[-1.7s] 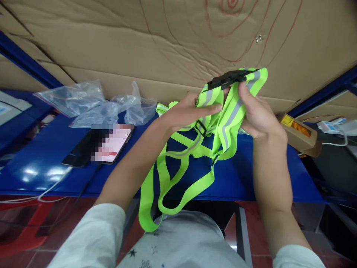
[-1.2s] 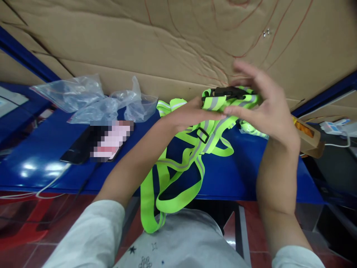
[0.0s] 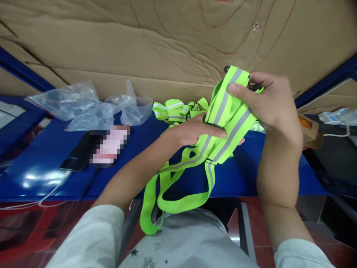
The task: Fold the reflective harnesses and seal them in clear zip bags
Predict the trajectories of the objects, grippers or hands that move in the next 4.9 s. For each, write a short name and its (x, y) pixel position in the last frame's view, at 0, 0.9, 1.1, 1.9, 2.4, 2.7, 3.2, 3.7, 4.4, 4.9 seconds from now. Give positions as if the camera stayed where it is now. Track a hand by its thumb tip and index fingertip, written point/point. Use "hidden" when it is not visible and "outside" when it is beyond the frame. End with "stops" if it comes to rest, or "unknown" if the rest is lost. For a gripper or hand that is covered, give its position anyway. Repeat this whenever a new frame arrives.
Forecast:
neon green reflective harness: (218, 130) (204, 135) (203, 136) (202, 132) (212, 122) (210, 128) (213, 114) (206, 122) (218, 105) (238, 83)
left hand: (231, 138)/(239, 129) (227, 135)/(228, 130) (226, 132)/(227, 125) (231, 126)/(226, 126) (226, 139)/(233, 132) (228, 138)/(229, 135) (227, 131)/(233, 125) (224, 137)/(230, 135) (227, 134)/(234, 121) (214, 102)/(217, 101)

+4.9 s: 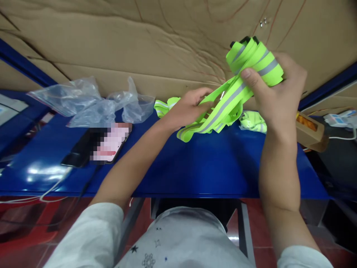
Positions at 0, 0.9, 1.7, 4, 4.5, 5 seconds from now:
neon green reflective harness: (243, 82) (283, 64) (232, 85) (228, 95) (219, 112) (218, 123)
left hand: (218, 101)/(221, 100) (206, 117)/(207, 110) (231, 131)/(231, 117) (204, 127)/(217, 74) (235, 108)/(219, 83) (242, 134)/(233, 86)
right hand: (244, 69)/(250, 63) (306, 43)/(289, 58) (229, 81)/(230, 57) (245, 77)/(249, 84) (235, 76)/(242, 75) (216, 82)/(226, 82)

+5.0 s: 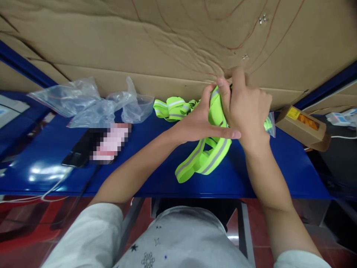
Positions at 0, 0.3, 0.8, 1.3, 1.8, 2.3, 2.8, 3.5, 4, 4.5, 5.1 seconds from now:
neon green reflective harness: (216, 123) (210, 115) (209, 95) (219, 89) (221, 88) (213, 96) (206, 96) (211, 98) (225, 96) (221, 115) (205, 103)
left hand: (241, 134)/(231, 85) (225, 115)/(218, 87) (219, 98)/(208, 62) (231, 112)/(222, 61) (220, 93)/(207, 84) (233, 116)/(226, 126) (227, 116)/(215, 125) (224, 122)/(225, 116) (228, 142)/(228, 132) (226, 142)/(222, 137) (221, 125)/(215, 122)
right hand: (213, 81)/(224, 80) (228, 72)/(212, 86) (213, 93)/(218, 86) (224, 85)/(226, 72) (233, 81)/(236, 62) (222, 89)/(225, 73) (223, 80)/(214, 60) (206, 90)/(207, 69) (231, 67)/(241, 98) (220, 88)/(222, 95) (195, 101)/(205, 97)

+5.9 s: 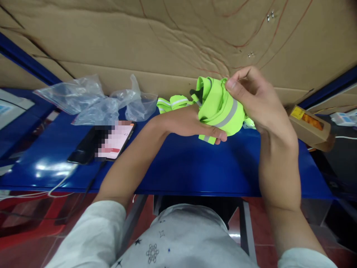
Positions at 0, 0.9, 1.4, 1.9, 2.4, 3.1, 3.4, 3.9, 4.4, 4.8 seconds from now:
neon green reflective harness: (220, 108) (223, 100) (228, 129) (221, 134) (218, 140) (214, 155) (218, 151) (240, 133) (246, 121) (228, 142)
clear zip bag: (142, 107) (142, 107) (143, 104) (152, 89) (188, 143) (195, 152) (194, 145) (196, 129) (203, 117) (188, 133)
left hand: (227, 137)/(224, 138) (232, 124)/(228, 107) (154, 99)/(142, 85) (153, 103)/(153, 99) (198, 165)/(201, 134) (204, 131)/(211, 136) (201, 126)/(208, 132) (188, 118)/(183, 122) (199, 129)/(196, 124) (207, 148)/(203, 121)
right hand: (223, 82)/(227, 86) (223, 96)/(222, 92) (225, 126)/(228, 123) (217, 133)/(221, 128) (216, 136)/(218, 131) (218, 161)/(213, 143) (219, 151)/(215, 138) (239, 132)/(233, 131) (254, 117)/(243, 119) (231, 139)/(227, 132)

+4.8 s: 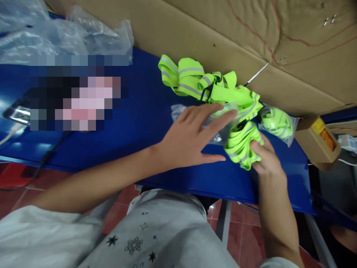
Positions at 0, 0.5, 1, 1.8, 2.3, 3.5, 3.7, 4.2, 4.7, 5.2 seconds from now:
neon green reflective harness: (243, 144) (235, 143) (229, 152) (222, 149) (218, 149) (201, 151) (190, 160) (199, 147) (200, 146) (202, 146)
clear zip bag: (204, 123) (184, 141) (193, 144) (191, 142) (189, 141) (205, 155) (198, 160) (204, 142) (199, 146) (204, 144)
left hand: (219, 146)/(228, 110) (209, 159)/(227, 124) (210, 168)/(231, 135) (205, 156)/(233, 133) (211, 151)/(239, 136) (222, 154)/(234, 110) (217, 141)/(212, 139) (206, 123)/(200, 126) (206, 124)/(206, 129) (210, 120)/(206, 127)
right hand: (252, 143)/(243, 131) (234, 140)/(237, 133) (230, 144)/(228, 136) (217, 148)/(221, 135) (210, 151)/(224, 136) (213, 158)/(207, 156) (220, 158)/(216, 153) (223, 146)/(221, 142) (221, 147)/(222, 149) (222, 144)/(223, 147)

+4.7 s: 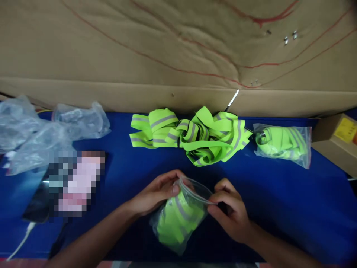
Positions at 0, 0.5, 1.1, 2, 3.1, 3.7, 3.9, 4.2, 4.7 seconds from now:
neon green reflective harness: (178, 219) (181, 220) (184, 214) (184, 232) (182, 212) (181, 207) (184, 208) (186, 204) (180, 212)
clear zip bag: (181, 214) (183, 215) (187, 210) (185, 229) (182, 211) (182, 205) (184, 207) (186, 203) (181, 210)
left hand: (181, 189)/(187, 187) (183, 186)/(187, 184) (183, 180)/(190, 181) (191, 194)/(187, 189) (183, 177)/(182, 184) (180, 172)/(182, 179) (183, 172)/(185, 177) (188, 177)/(189, 177) (187, 183)/(188, 186)
right hand: (208, 208)/(210, 209) (207, 204)/(210, 206) (211, 197)/(210, 195) (218, 218)/(222, 218) (208, 211)/(208, 197) (211, 209)/(212, 194) (217, 209)/(218, 195) (213, 200)/(219, 178) (205, 204)/(211, 188)

